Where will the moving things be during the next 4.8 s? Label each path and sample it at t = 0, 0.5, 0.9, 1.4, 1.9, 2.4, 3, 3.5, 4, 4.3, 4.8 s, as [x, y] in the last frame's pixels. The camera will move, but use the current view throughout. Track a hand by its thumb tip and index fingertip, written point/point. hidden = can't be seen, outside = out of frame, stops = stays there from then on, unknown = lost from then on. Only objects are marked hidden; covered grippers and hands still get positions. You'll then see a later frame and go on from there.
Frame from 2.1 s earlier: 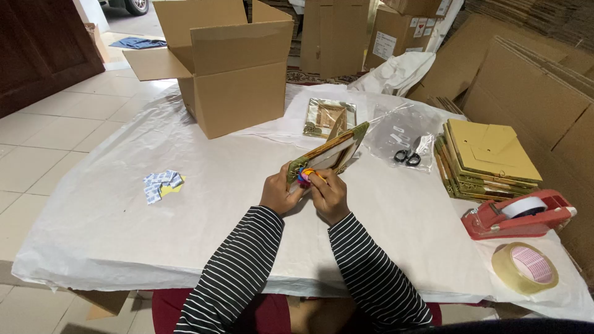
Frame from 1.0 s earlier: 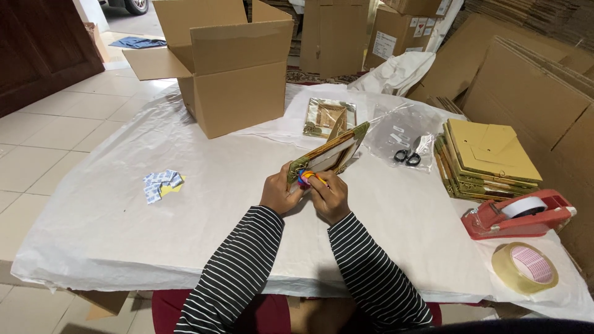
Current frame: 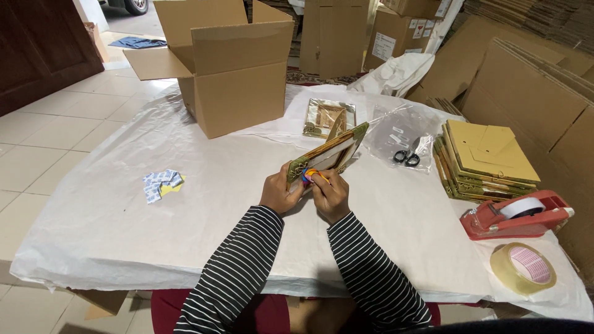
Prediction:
multicolored cloth: [308, 175] [307, 175] [305, 173] [301, 174] [304, 172] [305, 172] [306, 170] [296, 181] [300, 178] [295, 179] [302, 177]
right hand: [314, 180]/[310, 177] [311, 179]/[307, 176] [309, 177]/[305, 173] [304, 178]/[303, 175] [310, 175]/[306, 171] [311, 175]/[307, 171] [311, 174]/[308, 168] [302, 186]/[299, 181] [307, 181]/[303, 177] [303, 183]/[299, 180] [309, 179]/[305, 176]

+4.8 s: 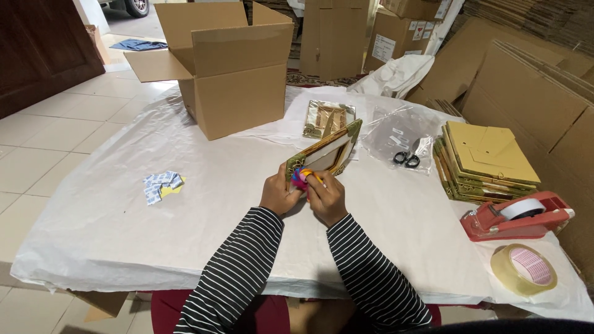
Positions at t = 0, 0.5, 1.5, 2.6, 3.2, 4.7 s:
multicolored cloth: [302, 178] [304, 173] [358, 146] [369, 142] [329, 151] [327, 154]
left hand: [302, 186]/[293, 165] [302, 184]/[294, 164] [305, 183]/[299, 166] [306, 193]/[303, 176] [302, 186]/[297, 172] [298, 181]/[291, 172]
right hand: [308, 181]/[305, 177] [311, 178]/[308, 174] [338, 153]/[353, 140] [351, 158]/[358, 144] [314, 171]/[337, 141] [305, 175]/[317, 156]

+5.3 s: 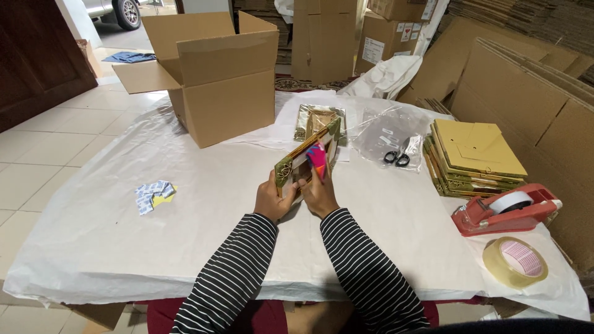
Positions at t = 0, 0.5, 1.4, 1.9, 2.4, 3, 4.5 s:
multicolored cloth: [317, 157] [324, 153] [329, 156] stops
right hand: [296, 178]/[309, 151] [308, 171]/[319, 151] [308, 168]/[320, 155] [311, 165]/[322, 155] [310, 166]/[323, 157] [313, 163]/[322, 154] [309, 167]/[320, 160]

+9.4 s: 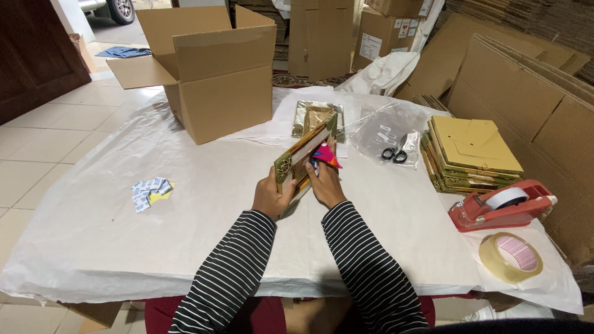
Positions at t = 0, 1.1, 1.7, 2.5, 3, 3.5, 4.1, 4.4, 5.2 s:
multicolored cloth: [325, 156] [326, 156] [326, 157] [323, 160] [325, 160] [315, 182] [320, 167] [320, 173] [307, 188]
right hand: [307, 159]/[314, 152] [308, 161]/[315, 156] [306, 159]/[314, 151] [304, 169]/[308, 163] [314, 167]/[313, 158] [319, 167]/[322, 161] [323, 162]/[323, 154] [322, 159]/[323, 157] [310, 176]/[308, 173]

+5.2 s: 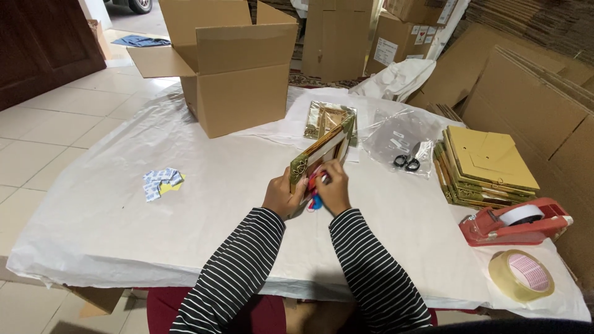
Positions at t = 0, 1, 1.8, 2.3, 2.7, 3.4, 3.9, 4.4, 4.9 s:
multicolored cloth: [316, 190] [301, 212] [301, 210] [304, 197] [298, 210] stops
right hand: [319, 179]/[318, 175] [301, 191]/[298, 192] [297, 195]/[296, 192] [305, 181]/[306, 179] [296, 192]/[297, 190] [293, 191]/[297, 189] [292, 190]/[295, 188] [296, 187]/[300, 185] [298, 185]/[302, 183]

